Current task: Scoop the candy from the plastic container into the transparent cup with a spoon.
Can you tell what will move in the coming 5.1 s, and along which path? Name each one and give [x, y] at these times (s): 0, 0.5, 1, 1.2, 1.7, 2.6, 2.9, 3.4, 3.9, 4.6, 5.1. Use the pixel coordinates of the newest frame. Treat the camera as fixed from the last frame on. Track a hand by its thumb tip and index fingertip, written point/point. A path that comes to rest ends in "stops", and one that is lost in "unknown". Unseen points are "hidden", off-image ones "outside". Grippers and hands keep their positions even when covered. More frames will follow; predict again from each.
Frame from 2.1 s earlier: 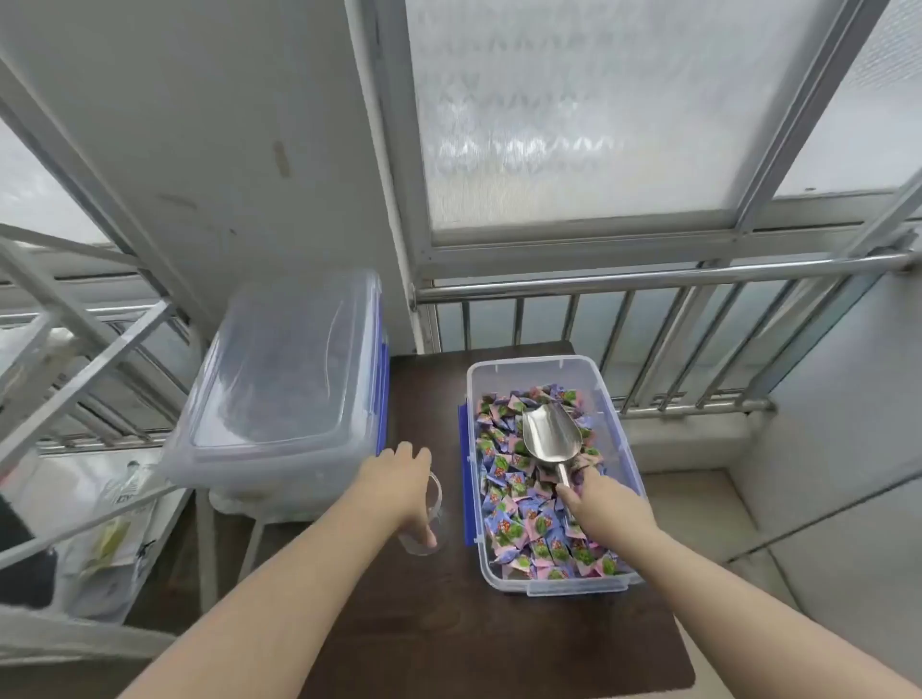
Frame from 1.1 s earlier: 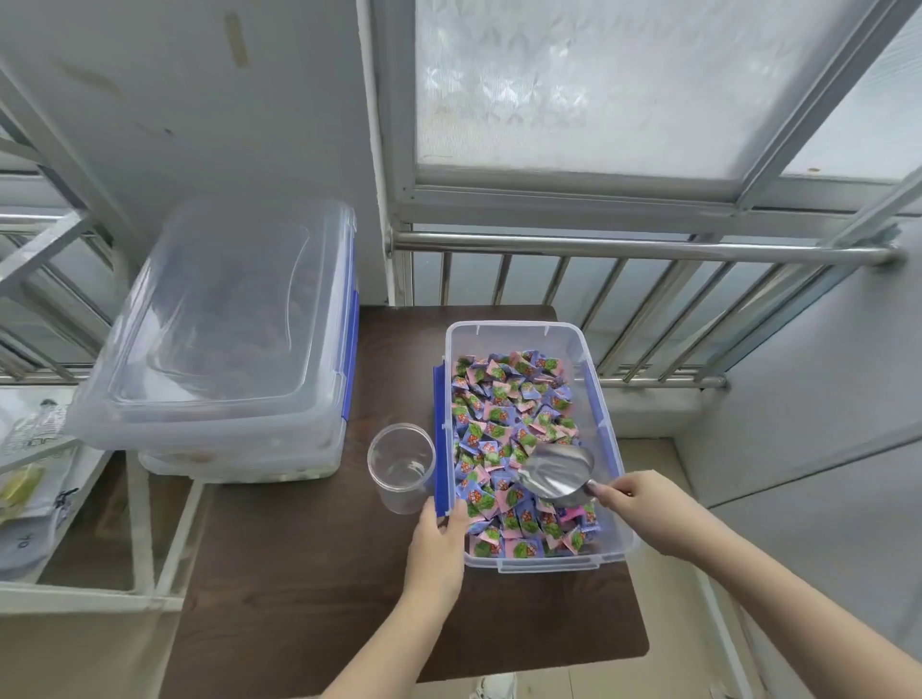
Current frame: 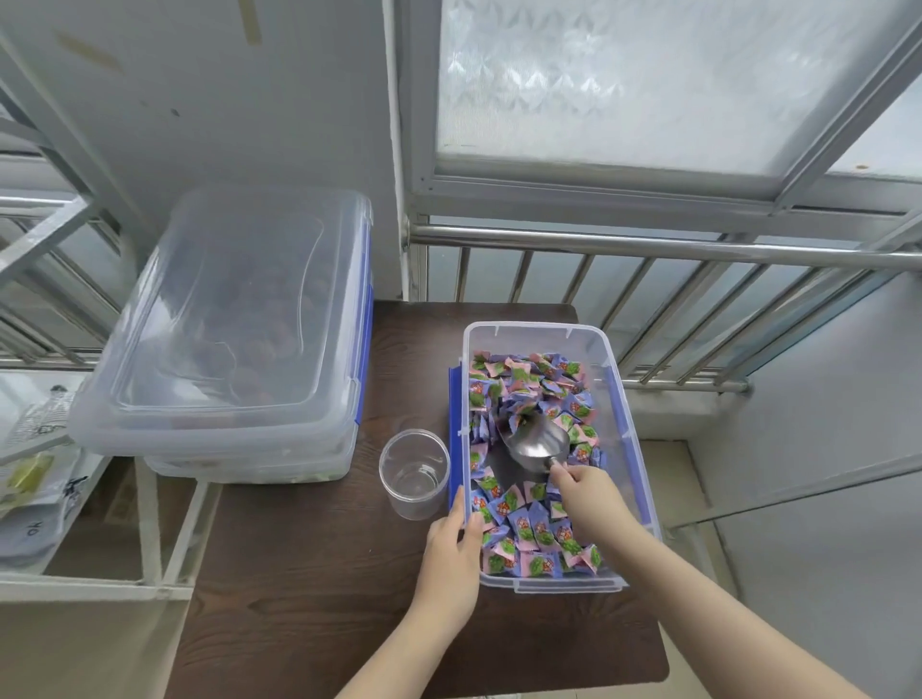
metal scoop: [537, 442] [525, 404] [550, 429] [561, 421] [510, 458] [466, 470] [461, 461] [503, 441] [538, 469] [520, 416] [504, 407]
left hand: [479, 507]/[468, 481] [475, 510]/[463, 482] [464, 526]/[454, 506] [427, 540]/[386, 510] [452, 493]/[408, 435] [454, 493]/[415, 433] [455, 490]/[409, 434] [447, 486]/[382, 428] [487, 506]/[462, 487] [475, 507]/[465, 479] [475, 507]/[465, 477]
right hand: [555, 464]/[573, 492] [529, 432]/[526, 455] [559, 472]/[550, 495] [570, 467]/[564, 492] [556, 496]/[564, 530] [511, 470]/[546, 505] [492, 442]/[532, 455] [556, 458]/[566, 493] [563, 496]/[569, 527] [541, 449]/[540, 460] [510, 434]/[507, 448]

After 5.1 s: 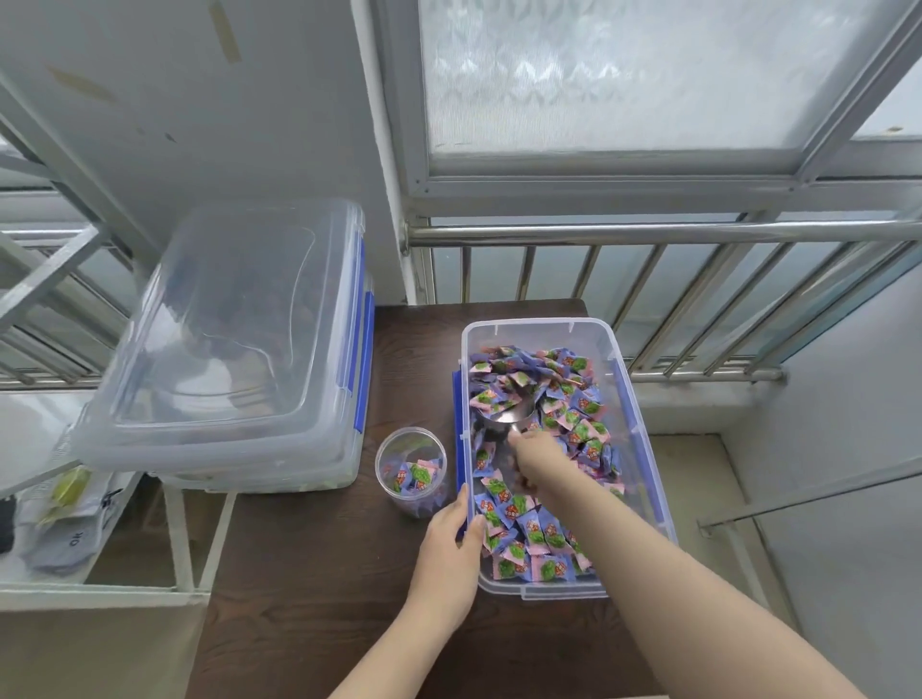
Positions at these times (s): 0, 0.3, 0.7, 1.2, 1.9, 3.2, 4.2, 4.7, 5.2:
transparent plastic cup: [413, 471] [413, 471] [413, 471] [411, 463] [419, 462] [428, 458] [416, 459] stops
metal scoop: [507, 408] [504, 414] [522, 428] [554, 437] [544, 444] [465, 449] [562, 492] [509, 431] [501, 400]
left hand: [477, 512]/[468, 481] [475, 508]/[463, 476] [461, 529]/[458, 520] [444, 488]/[384, 439] [448, 489]/[393, 436] [450, 488]/[405, 427] [469, 490]/[456, 463] [470, 497]/[459, 457] [472, 493]/[462, 454]
right hand: [514, 436]/[511, 451] [513, 449]/[501, 466] [541, 469]/[531, 490] [578, 480]/[572, 503] [577, 489]/[570, 504] [504, 428]/[537, 446] [595, 510]/[619, 545] [518, 464]/[511, 479] [499, 441]/[492, 444]

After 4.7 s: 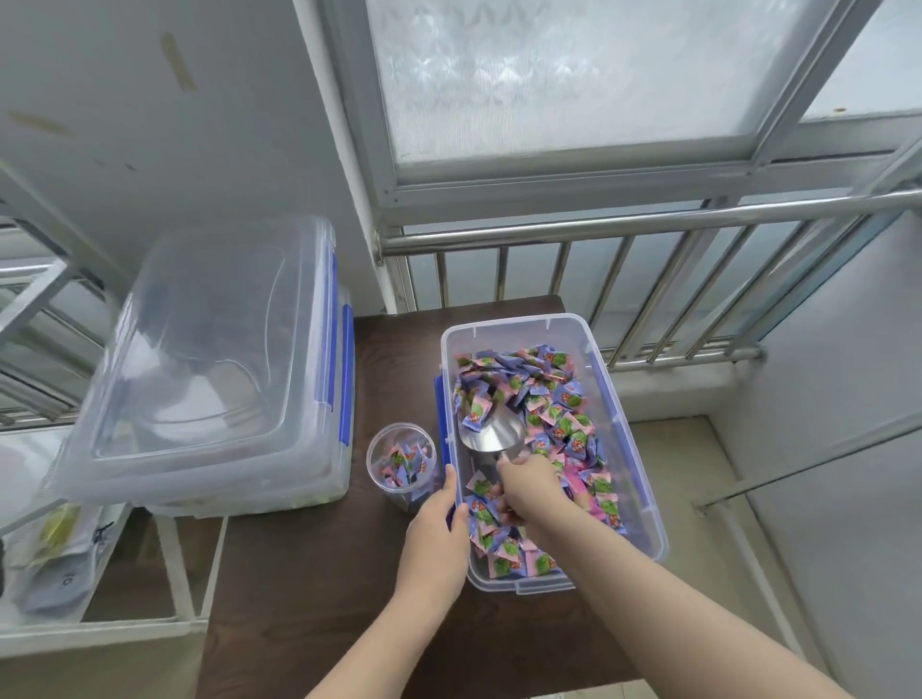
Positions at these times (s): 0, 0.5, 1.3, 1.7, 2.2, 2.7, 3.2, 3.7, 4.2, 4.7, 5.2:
metal scoop: [494, 431] [484, 400] [484, 395] [494, 395] [514, 405] [491, 438] [452, 441] [441, 416] [536, 475] [538, 432] [528, 394]
left hand: [460, 499]/[446, 460] [461, 495]/[449, 458] [458, 494]/[446, 458] [461, 492]/[447, 454] [420, 525]/[389, 497] [440, 481]/[394, 431] [440, 482]/[395, 428] [432, 484]/[388, 430] [416, 494]/[382, 489] [463, 508]/[453, 480] [462, 505]/[455, 479]
right hand: [505, 462]/[499, 478] [486, 441]/[480, 445] [492, 418]/[482, 429] [512, 436]/[500, 439] [541, 451]/[522, 452] [541, 468]/[530, 483] [482, 425]/[525, 444] [467, 384]/[502, 391] [561, 493]/[566, 532] [547, 465]/[538, 482] [530, 423]/[522, 426]

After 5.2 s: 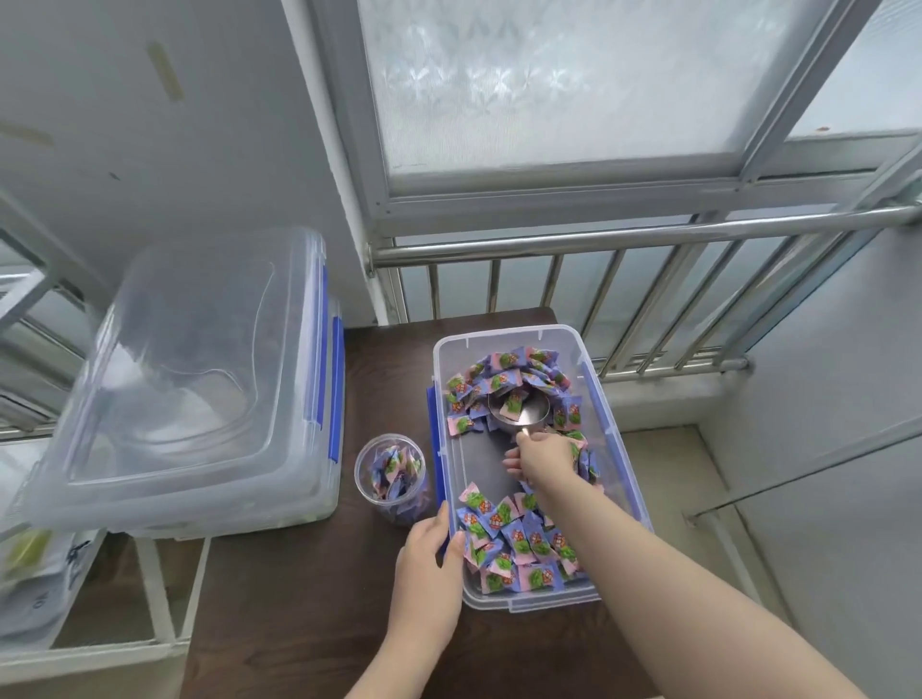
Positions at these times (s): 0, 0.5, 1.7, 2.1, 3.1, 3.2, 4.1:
metal scoop: [520, 408] [520, 416] [518, 442] [465, 464] [451, 424] [446, 430] [472, 398]
left hand: [453, 524]/[446, 496] [454, 524]/[443, 494] [429, 498]/[358, 447] [436, 494]/[389, 445] [427, 495]/[377, 441] [428, 497]/[378, 443] [425, 497]/[370, 448]
right hand: [522, 437]/[514, 441] [529, 449]/[520, 457] [552, 480]/[536, 489] [514, 477]/[529, 511] [464, 405]/[520, 421] [462, 410]/[516, 428] [521, 421]/[535, 455]

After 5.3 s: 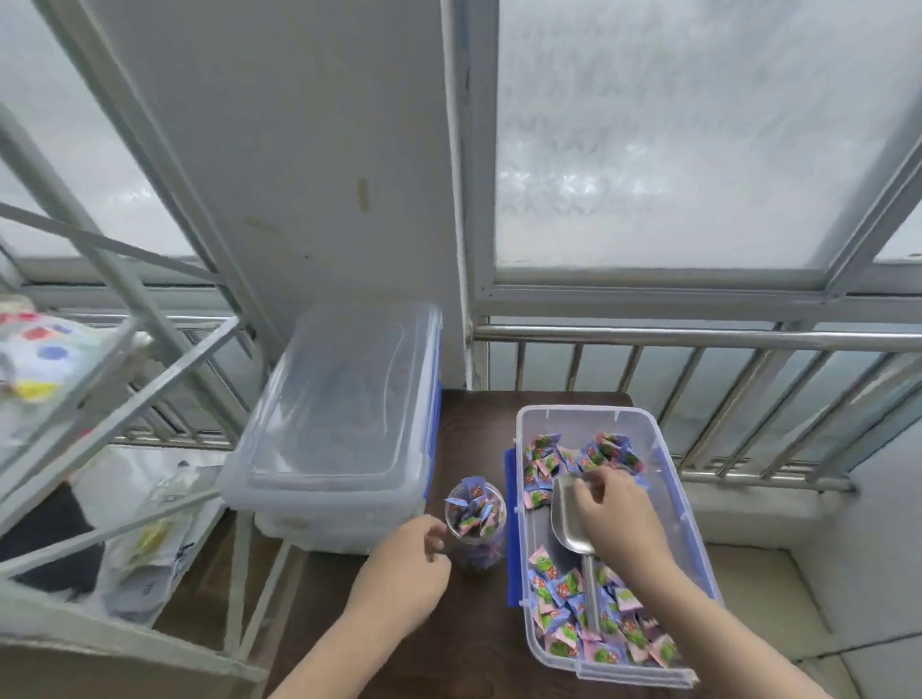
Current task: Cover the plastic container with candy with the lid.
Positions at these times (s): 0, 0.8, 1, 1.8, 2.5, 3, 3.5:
clear plastic container lid: [343, 404] [353, 405] [352, 404] [611, 505] [611, 538] stops
left hand: [435, 557]/[451, 528] [293, 389]/[263, 400] [296, 387]/[267, 399] [553, 500]/[518, 467] [548, 538]/[517, 505] [556, 553]/[517, 565] [569, 550]/[519, 531]
right hand: [579, 479]/[579, 480] [392, 405]/[428, 406] [387, 397]/[428, 395] [702, 513]/[695, 510] [692, 534]/[697, 513] [683, 537]/[712, 539] [690, 542]/[695, 529]

